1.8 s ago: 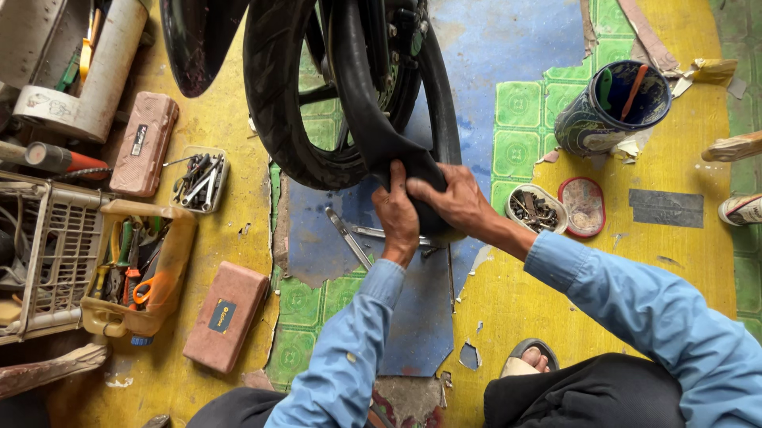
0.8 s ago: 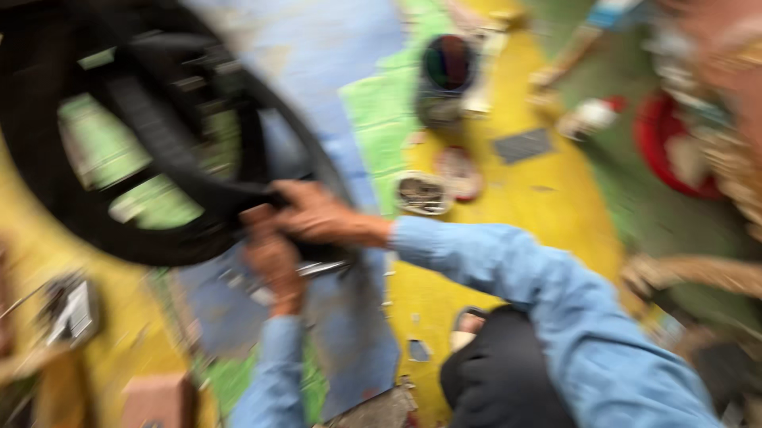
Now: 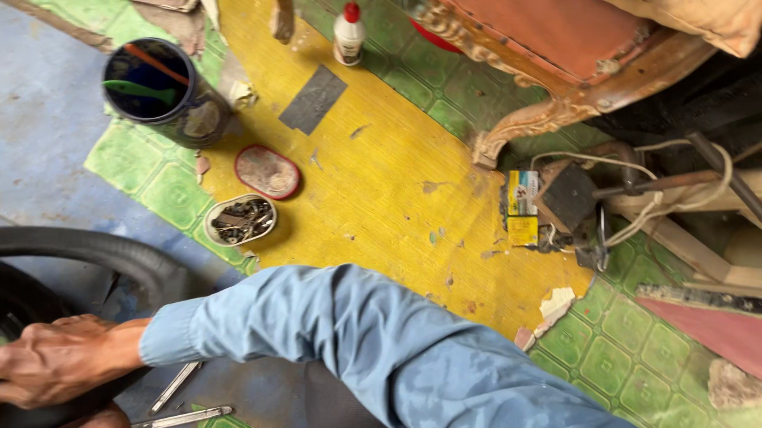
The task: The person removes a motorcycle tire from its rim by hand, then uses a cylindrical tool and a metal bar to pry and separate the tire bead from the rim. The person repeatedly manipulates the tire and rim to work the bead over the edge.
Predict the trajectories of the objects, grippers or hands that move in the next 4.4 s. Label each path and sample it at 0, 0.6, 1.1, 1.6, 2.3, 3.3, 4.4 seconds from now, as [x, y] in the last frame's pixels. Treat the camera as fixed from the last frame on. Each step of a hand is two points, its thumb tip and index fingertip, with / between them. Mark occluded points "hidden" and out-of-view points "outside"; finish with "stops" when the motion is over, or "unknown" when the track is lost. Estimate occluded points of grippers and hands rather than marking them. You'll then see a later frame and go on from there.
black rubber inner tube: [101, 252] outside [9, 333] [6, 365] [14, 353] [30, 388] [47, 397]
left hand: outside/[16, 342] [56, 351]/[76, 318] [64, 343]/[90, 304] [55, 379]/[74, 341] [61, 365]/[81, 336] [80, 387]/[97, 363] [53, 427]/[71, 389]

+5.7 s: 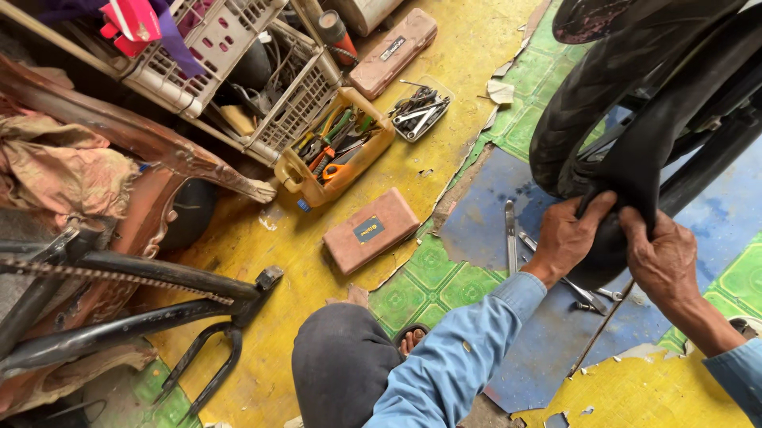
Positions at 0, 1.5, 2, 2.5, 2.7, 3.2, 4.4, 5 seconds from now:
black rubber inner tube: [637, 160] hidden hidden hidden hidden [644, 206] stops
white PVC pipe: hidden hidden hidden outside [738, 323] [734, 374] outside outside

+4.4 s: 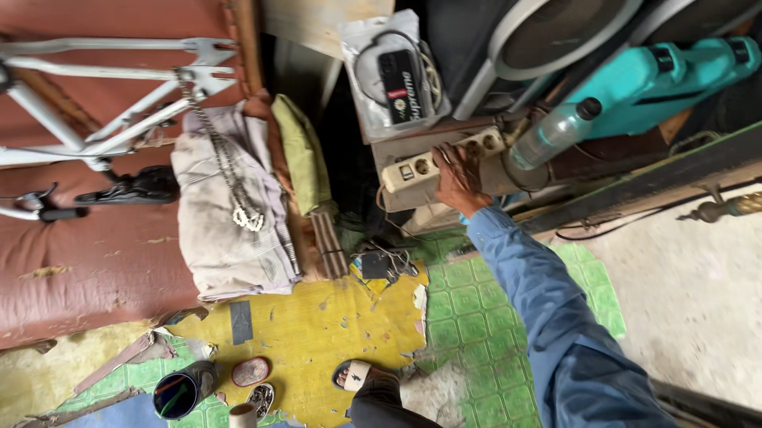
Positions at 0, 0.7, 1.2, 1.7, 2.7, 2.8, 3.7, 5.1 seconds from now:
white PVC pipe: [243, 416] [262, 409] [276, 418] [290, 427] [316, 415] [320, 412] [303, 427] outside
cream power strip: [441, 162] [445, 178] [442, 168] [442, 168] hidden hidden hidden hidden
thin metal hacksaw blade: hidden [454, 150] [441, 156] [446, 153] hidden hidden [270, 389] outside
left hand: [269, 388]/[250, 385] [286, 414]/[264, 412] unknown
right hand: [443, 182]/[437, 148] [440, 201]/[436, 168] [458, 148]/[451, 134] [470, 141]/[462, 137] unknown

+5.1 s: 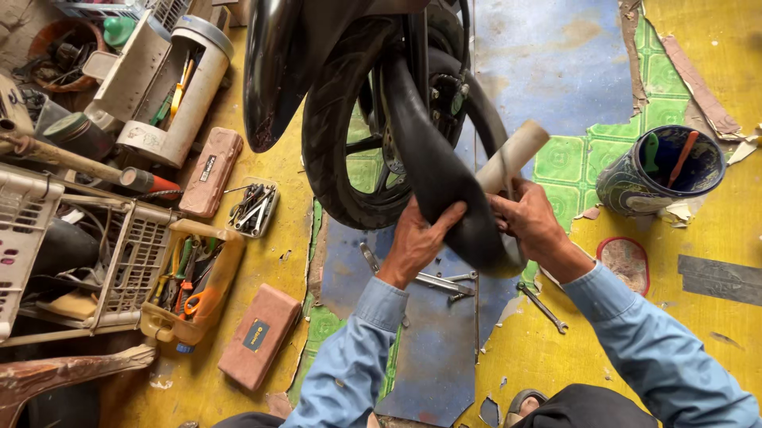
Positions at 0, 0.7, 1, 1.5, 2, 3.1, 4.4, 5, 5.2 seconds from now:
black rubber inner tube: [435, 166] [434, 176] [433, 159] [422, 166] [412, 177] [404, 171] [411, 169] [414, 183] [410, 183]
white PVC pipe: [498, 172] [494, 214] [496, 194] [469, 219] [462, 227] [457, 221] [462, 209] [474, 232] [469, 230]
thin metal hacksaw blade: [524, 232] [520, 243] [493, 216] [503, 230] [506, 234] [493, 203] [517, 195] [509, 183] [503, 180]
left hand: [460, 206]/[455, 190] [464, 212]/[463, 225] [474, 203]/[466, 221] [449, 202]/[454, 225] [446, 206]/[454, 246] [430, 214]/[467, 240] [436, 193]/[476, 215] [448, 209]/[505, 234] [443, 209]/[487, 238]
right hand: [484, 195]/[484, 196] [495, 248]/[497, 250] [485, 243]/[490, 236] [486, 251]/[487, 247] [484, 236]/[476, 221] [458, 207]/[450, 183] [493, 198]/[508, 199] [490, 218]/[486, 219] [485, 219]/[477, 220]

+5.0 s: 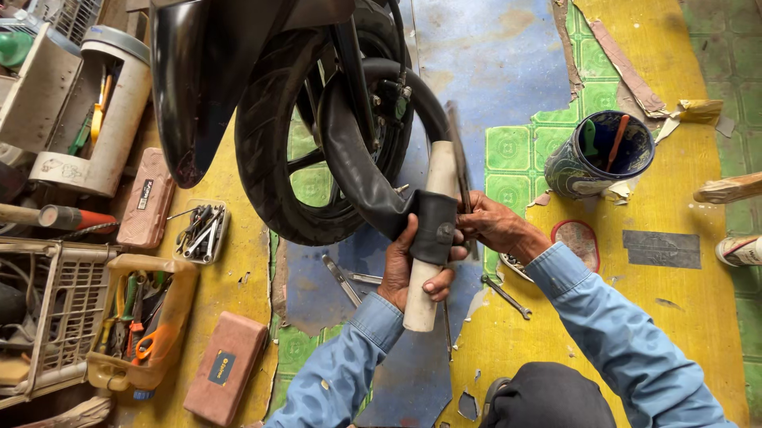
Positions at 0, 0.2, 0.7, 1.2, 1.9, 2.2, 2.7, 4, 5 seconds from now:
black rubber inner tube: [369, 190] [365, 190] [360, 189] [369, 183] [364, 181] [361, 167] [359, 185] [365, 186] [365, 191]
white PVC pipe: [432, 235] [427, 234] [414, 234] [422, 228] [407, 234] [406, 240] [415, 236] [422, 234] [423, 238]
thin metal hacksaw blade: [462, 181] [456, 178] [459, 183] [450, 172] [443, 159] [451, 167] [469, 183] [439, 232] [456, 212]
left hand: [405, 214]/[462, 234] [400, 215]/[446, 240] [392, 217]/[430, 237] [401, 211]/[440, 229] [398, 217]/[432, 227] [389, 208]/[434, 199] [394, 213]/[432, 221] [399, 218]/[436, 223] [402, 221]/[431, 227]
right hand: [447, 217]/[444, 218] [443, 219]/[435, 220] [463, 204]/[448, 209] [437, 213]/[424, 197] [426, 210]/[409, 193] [426, 213]/[413, 197] [446, 215]/[441, 207] [461, 225]/[447, 220] [466, 213]/[456, 210]

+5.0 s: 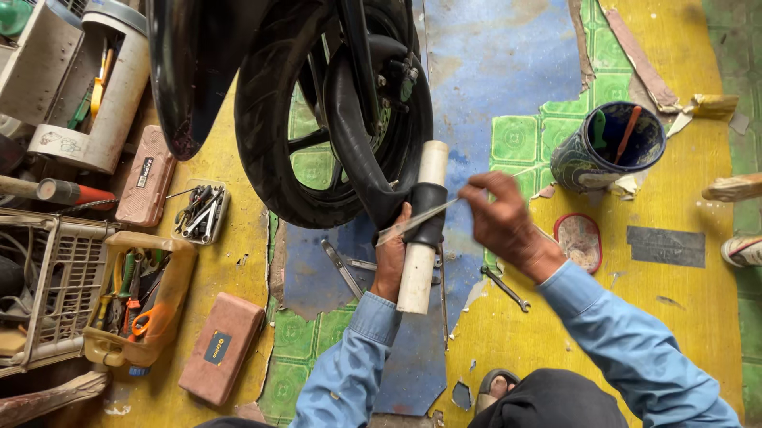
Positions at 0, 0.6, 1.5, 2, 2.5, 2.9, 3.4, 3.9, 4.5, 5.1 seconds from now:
thin metal hacksaw blade: [458, 200] [444, 225] [445, 221] [435, 232] [437, 230] [453, 209] [444, 229] [444, 229] [465, 206] [438, 226]
left hand: [403, 207]/[433, 215] [412, 216]/[418, 204] [398, 208]/[433, 214] [394, 209]/[434, 218] [399, 208]/[429, 215] [402, 209]/[422, 209] [419, 219]/[420, 204] [408, 216]/[415, 207] [411, 214]/[426, 217] [400, 207]/[424, 211]
right hand: [468, 201]/[458, 197] [466, 216]/[450, 213] [465, 214]/[457, 211] [458, 217]/[447, 215] [463, 215]/[445, 218] [475, 207]/[460, 203] [469, 225]/[452, 221] [467, 223]/[450, 218] [471, 210]/[461, 204] [461, 221]/[447, 214]

